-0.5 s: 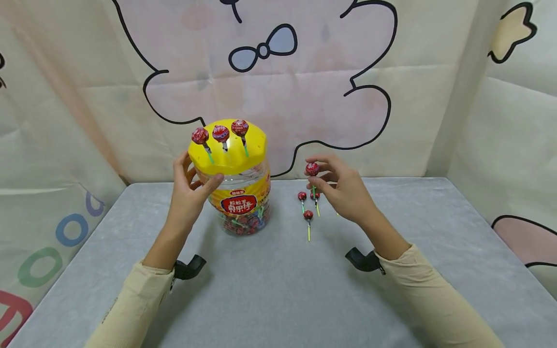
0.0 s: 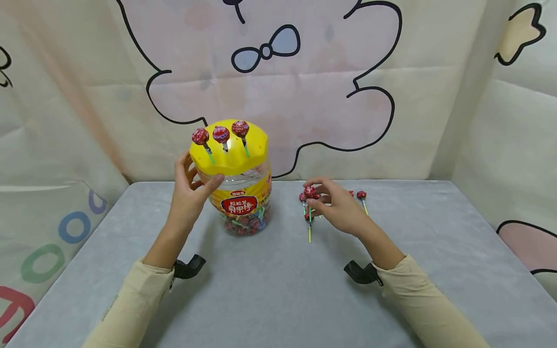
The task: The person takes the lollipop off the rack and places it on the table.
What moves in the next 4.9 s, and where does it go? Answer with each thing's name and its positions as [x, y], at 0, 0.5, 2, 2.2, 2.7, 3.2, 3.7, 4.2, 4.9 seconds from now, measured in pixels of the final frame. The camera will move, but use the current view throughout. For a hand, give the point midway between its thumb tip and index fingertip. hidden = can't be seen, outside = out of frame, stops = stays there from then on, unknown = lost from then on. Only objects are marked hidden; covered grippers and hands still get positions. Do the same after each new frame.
red lollipop with green stick: [310, 195] [315, 202] [324, 219] [324, 220] [326, 234] stops
right hand: [309, 195] [316, 204] [325, 219] [326, 217] [289, 180] [268, 172] [269, 172] [270, 172] [248, 130]

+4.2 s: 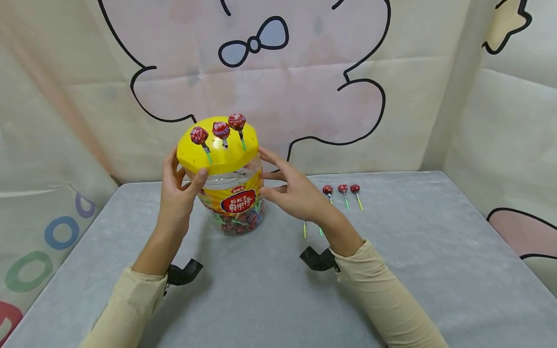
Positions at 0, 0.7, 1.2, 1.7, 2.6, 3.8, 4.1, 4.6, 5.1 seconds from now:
red lollipop with green stick: [238, 125] [240, 125] [246, 118] [253, 105] [307, 160] [333, 173] [334, 174] [336, 179] [336, 180]
right hand: [261, 168] [237, 125] [242, 117] [250, 103] [305, 158] [333, 172] [334, 172] [336, 178] [336, 180]

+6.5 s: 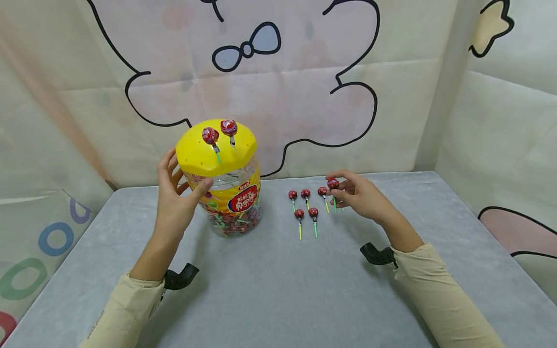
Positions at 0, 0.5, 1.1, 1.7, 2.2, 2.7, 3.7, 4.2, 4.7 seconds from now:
red lollipop with green stick: [333, 187] [334, 194] [331, 210] stops
right hand: [333, 187] [333, 193] [332, 209] [332, 212] [334, 212] [335, 213] [259, 174] stops

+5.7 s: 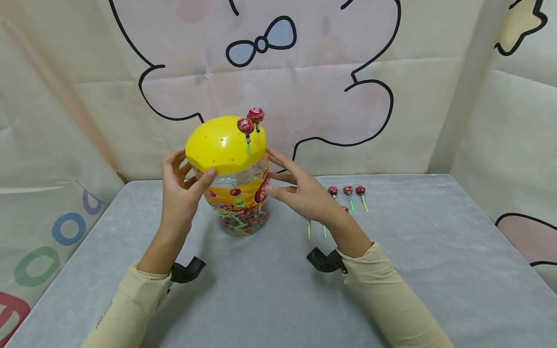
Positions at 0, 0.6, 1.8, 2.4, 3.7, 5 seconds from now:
red lollipop with yellow stick: [256, 118] [256, 118] [295, 121] [324, 151] [355, 178] [360, 190]
right hand: [269, 168] [273, 150] [296, 118] [325, 150] [356, 176] [362, 189]

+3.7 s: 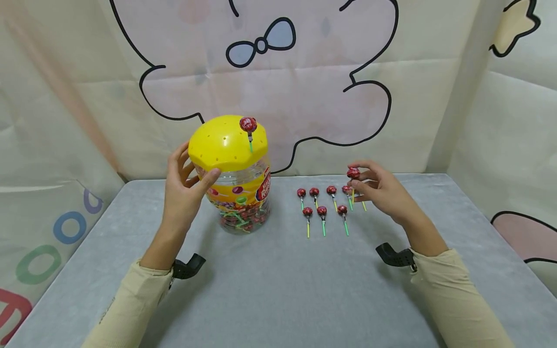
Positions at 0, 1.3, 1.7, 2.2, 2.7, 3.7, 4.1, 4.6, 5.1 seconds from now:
red lollipop with yellow stick: [353, 177] [358, 189] [357, 195] [357, 199] [358, 210] stops
right hand: [355, 175] [360, 188] [359, 195] [360, 199] [359, 209] [360, 210] [367, 206] [351, 187] [283, 168]

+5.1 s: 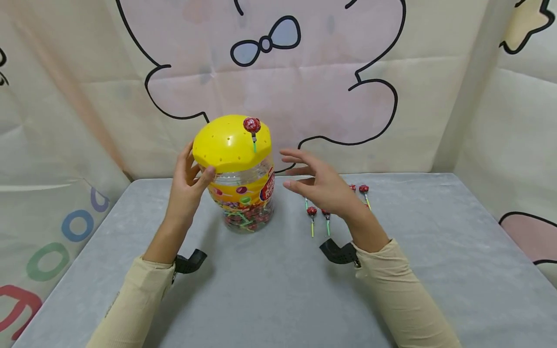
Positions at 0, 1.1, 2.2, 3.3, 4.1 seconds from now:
red lollipop with green stick: [252, 129] [252, 129] [252, 129] [286, 121] [340, 164]
right hand: [287, 168] [274, 169] [277, 137] [286, 120] [341, 161]

